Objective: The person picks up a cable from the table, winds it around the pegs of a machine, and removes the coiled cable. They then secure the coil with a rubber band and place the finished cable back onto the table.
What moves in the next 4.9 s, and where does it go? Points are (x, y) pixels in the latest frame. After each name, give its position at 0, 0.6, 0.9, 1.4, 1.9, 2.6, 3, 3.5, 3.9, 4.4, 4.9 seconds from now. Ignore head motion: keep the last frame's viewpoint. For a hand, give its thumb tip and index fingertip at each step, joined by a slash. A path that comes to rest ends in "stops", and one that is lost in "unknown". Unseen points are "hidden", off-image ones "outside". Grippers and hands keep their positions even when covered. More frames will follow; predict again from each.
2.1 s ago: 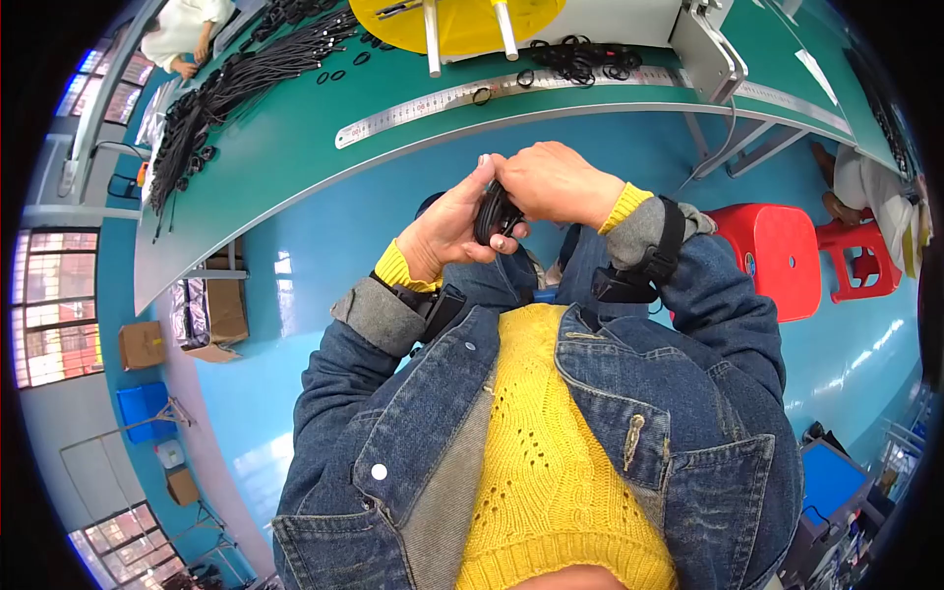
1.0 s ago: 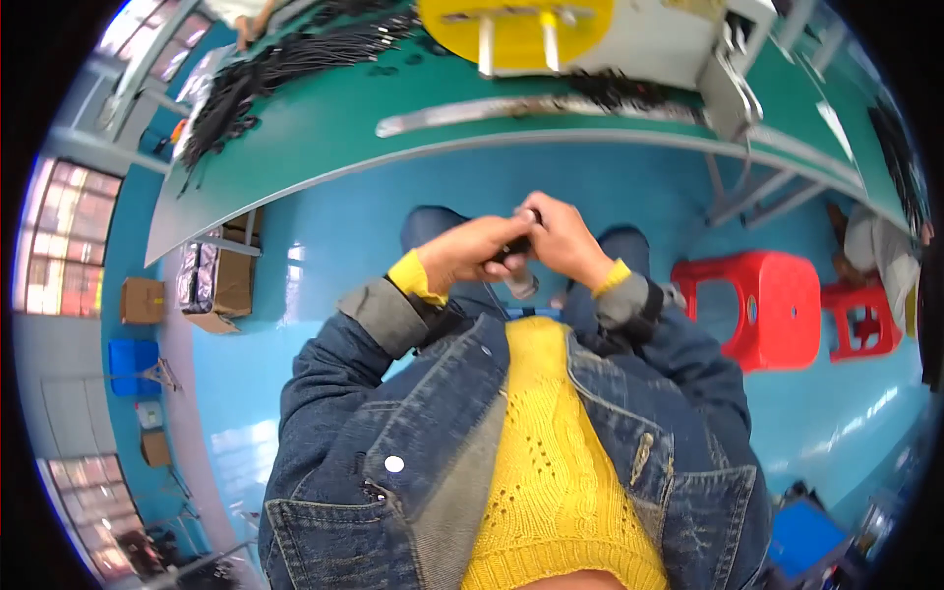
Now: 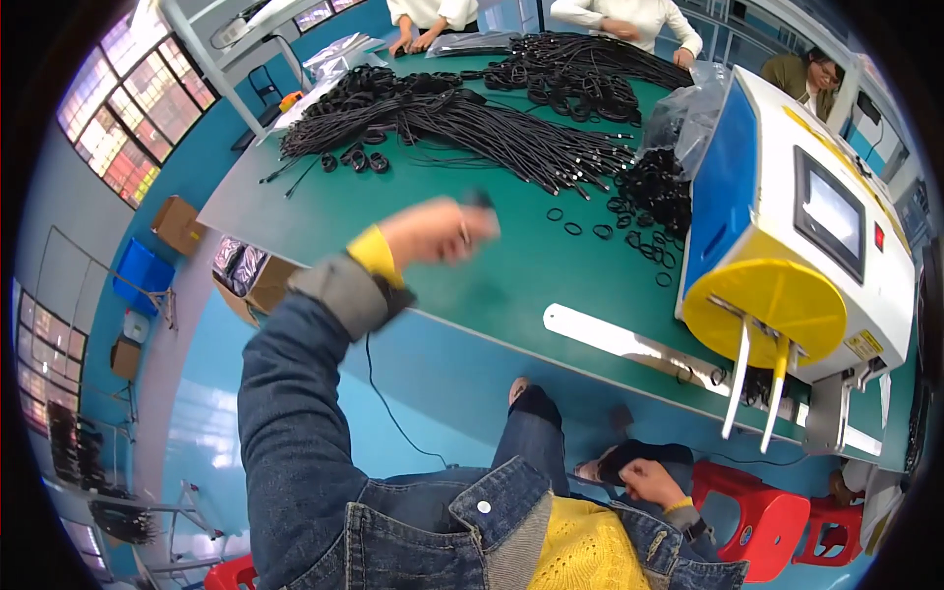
black cable: (476, 211) (448, 95) (460, 96) stops
bundle of black cables: (465, 127) (465, 127) (465, 127) (465, 127) (465, 127) (469, 134) (435, 177) (448, 177) (423, 114) (450, 243) (444, 237)
left hand: (488, 229)/(474, 236) (442, 105)/(425, 100) (464, 73)/(450, 64) (429, 98)/(406, 77) (410, 73)/(403, 60) (429, 104)/(412, 113) (388, 222)/(380, 215) (483, 193)/(479, 170) (435, 115)/(416, 107) (460, 270)/(472, 249) (435, 218)/(441, 205)
right hand: (621, 474)/(622, 481) (639, 463)/(635, 472) (635, 463)/(632, 473) (640, 453)/(636, 463) (629, 452)/(626, 463) (637, 456)/(633, 467) (628, 443)/(625, 451) (655, 484)/(652, 487) (654, 492)/(649, 496) (649, 489)/(645, 492) (680, 475)/(677, 479)

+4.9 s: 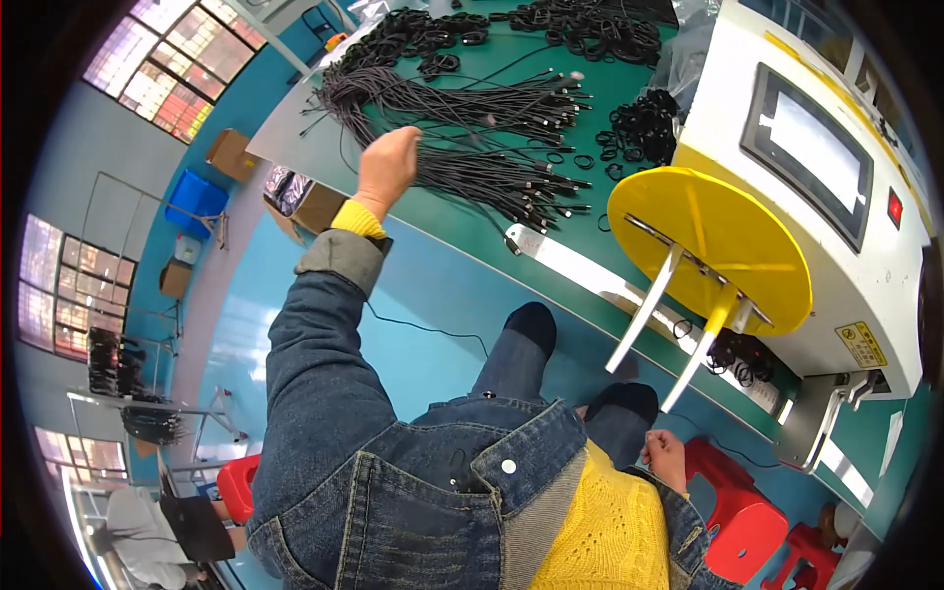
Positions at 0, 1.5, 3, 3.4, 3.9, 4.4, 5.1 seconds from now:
black cable: hidden (419, 192) (402, 367) (469, 333) (634, 351) (692, 245) (661, 253)
left hand: (413, 140)/(419, 130) (444, 186)/(444, 182) (374, 367)/(394, 368) (459, 338)/(460, 313) (641, 363)/(651, 354) (676, 259)/(678, 251) (631, 250)/(638, 236)
right hand: (650, 434)/(646, 438) (617, 463)/(614, 463) (560, 407)/(579, 377) (571, 448)/(576, 428) (702, 402)/(719, 394) (718, 303)/(723, 326) (677, 440)/(674, 448)

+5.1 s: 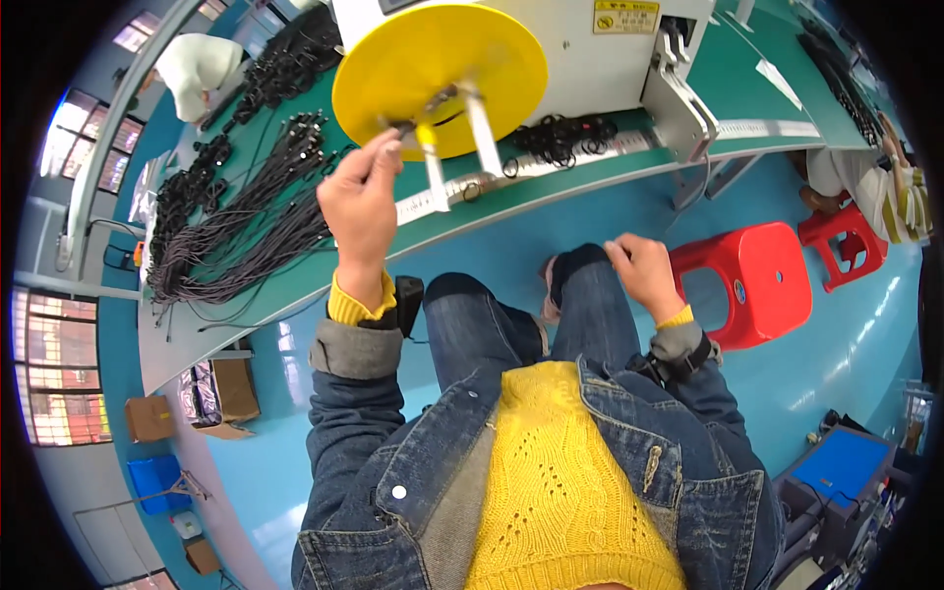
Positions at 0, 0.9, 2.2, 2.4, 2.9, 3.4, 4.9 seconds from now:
black cable: (413, 125) (458, 132) (480, 134) (487, 163) (509, 295) (519, 312) (460, 282)
black rubber band: (470, 192) (470, 192) (470, 192) (470, 192) (470, 192) (470, 192) (483, 284)
left hand: (389, 143)/(390, 134) (432, 146)/(422, 111) (470, 146)/(454, 140) (483, 174)/(460, 171) (522, 264)/(538, 275) (547, 332)/(541, 339) (485, 290)/(484, 296)
right hand: (609, 244)/(617, 253) (563, 217)/(569, 217) (475, 151)/(495, 115) (485, 169)/(505, 142) (513, 269)/(518, 253) (513, 304)/(513, 284) (493, 277)/(489, 289)

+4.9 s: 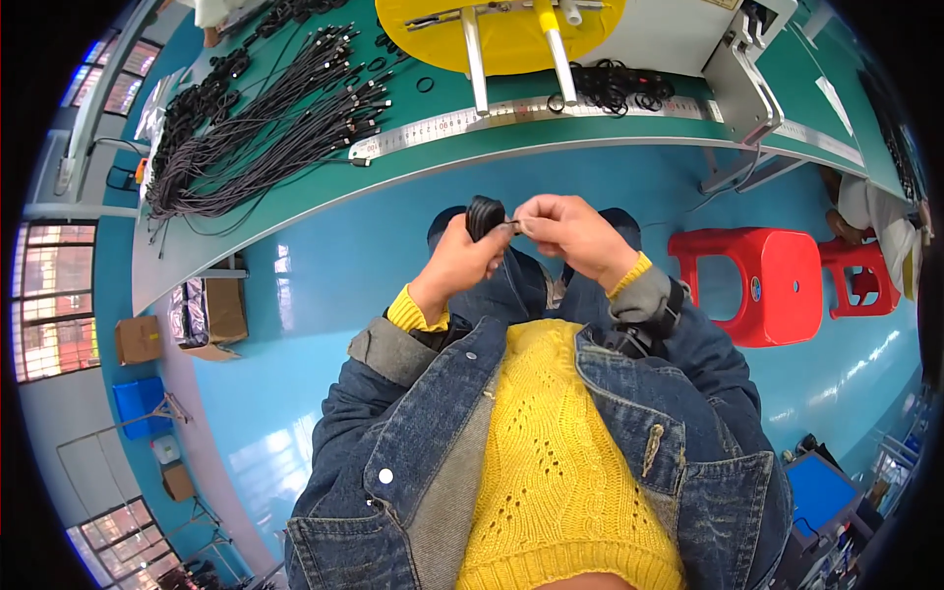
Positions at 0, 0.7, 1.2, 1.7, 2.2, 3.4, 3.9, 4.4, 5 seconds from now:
black cable: (484, 218) (522, 230) (521, 254) (534, 257) (327, 145) hidden hidden hidden hidden
black cable: hidden hidden hidden hidden hidden (491, 162) (484, 41) (481, 28) (505, 46)
black rubber band: (512, 223) (522, 263) hidden hidden hidden hidden hidden hidden hidden
left hand: (510, 231)/(507, 238) (532, 260)/(525, 237) (534, 281)/(540, 220) (554, 295)/(544, 261) (345, 154)/(354, 166) (448, 171)/(472, 145) (466, 51)/(465, 37) (451, 59)/(453, 45) (458, 77)/(455, 47)
right hand: (524, 218)/(517, 230) (524, 256)/(510, 215) (525, 268)/(526, 241) (513, 263)/(533, 242) (528, 268)/(538, 276) (585, 170)/(580, 124) (574, 63)/(581, 53) (592, 108)/(608, 124) (585, 191)/(596, 199)

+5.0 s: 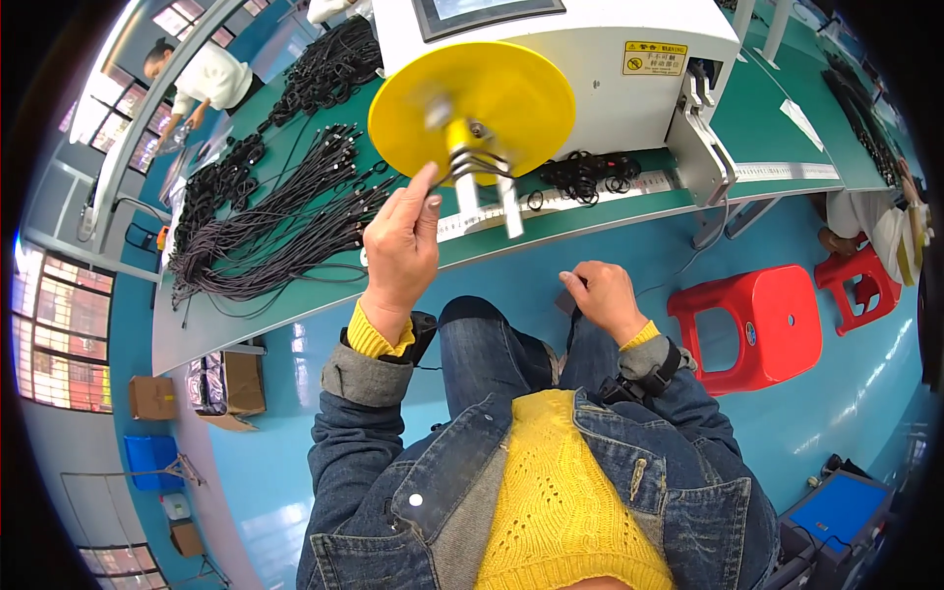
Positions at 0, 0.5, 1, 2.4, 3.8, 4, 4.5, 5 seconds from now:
black cable: (475, 165) (498, 182) (501, 176) (502, 177) (509, 177) (522, 234) (521, 321) (526, 334)
left hand: (440, 198)/(435, 170) (486, 183)/(483, 139) (485, 193)/(460, 147) (495, 200)/(460, 158) (501, 198)/(482, 193) (515, 251)/(494, 248) (544, 318)/(548, 327) (548, 355)/(541, 360)
right hand: (565, 276)/(577, 281) (528, 220)/(544, 219) (494, 203)/(540, 116) (505, 208)/(522, 180) (504, 195)/(525, 169) (517, 237)/(535, 214) (524, 308)/(532, 292) (525, 333)/(521, 314)

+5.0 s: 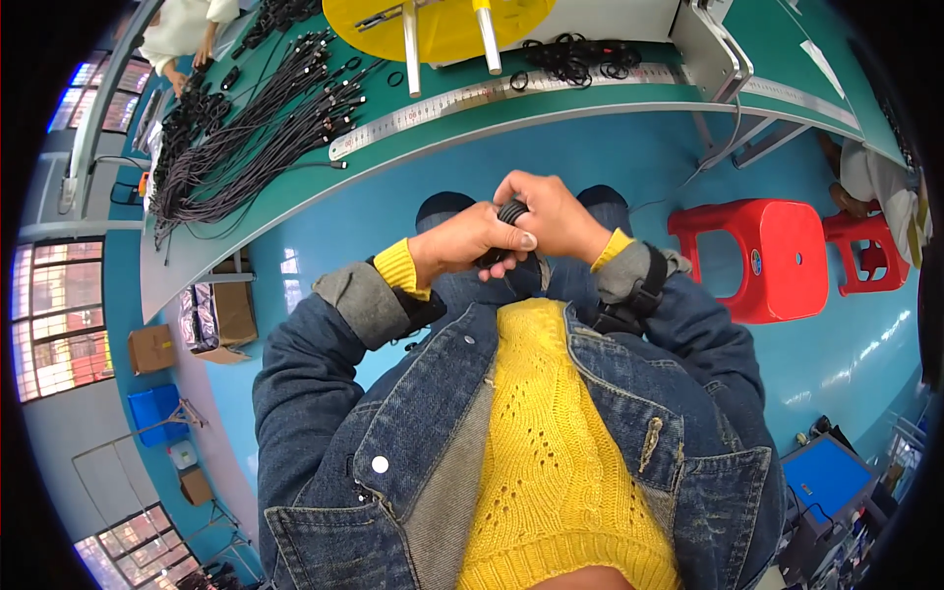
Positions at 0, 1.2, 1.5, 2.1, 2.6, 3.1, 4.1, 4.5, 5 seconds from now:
black cable: (509, 224) (450, 136) (457, 130) (463, 114) (458, 93) (455, 144) (453, 180) (488, 201) (493, 212)
black rubber band: (519, 81) (496, 121) (503, 135) (508, 122) (548, 126) (495, 163) (463, 176) hidden hidden
left hand: (534, 248)/(527, 255) (474, 128)/(475, 134) (493, 129)/(487, 126) (504, 120)/(492, 112) (473, 102)/(464, 94) (488, 154)/(486, 148) (469, 196)/(491, 192) (489, 159)/(517, 197) (512, 234)/(498, 245)
right hand: (509, 224)/(505, 204) (518, 137)/(511, 125) (531, 156)/(511, 142) (512, 134)/(508, 137) (558, 118)/(550, 122) (504, 154)/(500, 162) (510, 192)/(509, 176) (509, 183)/(510, 167) (506, 210)/(502, 197)

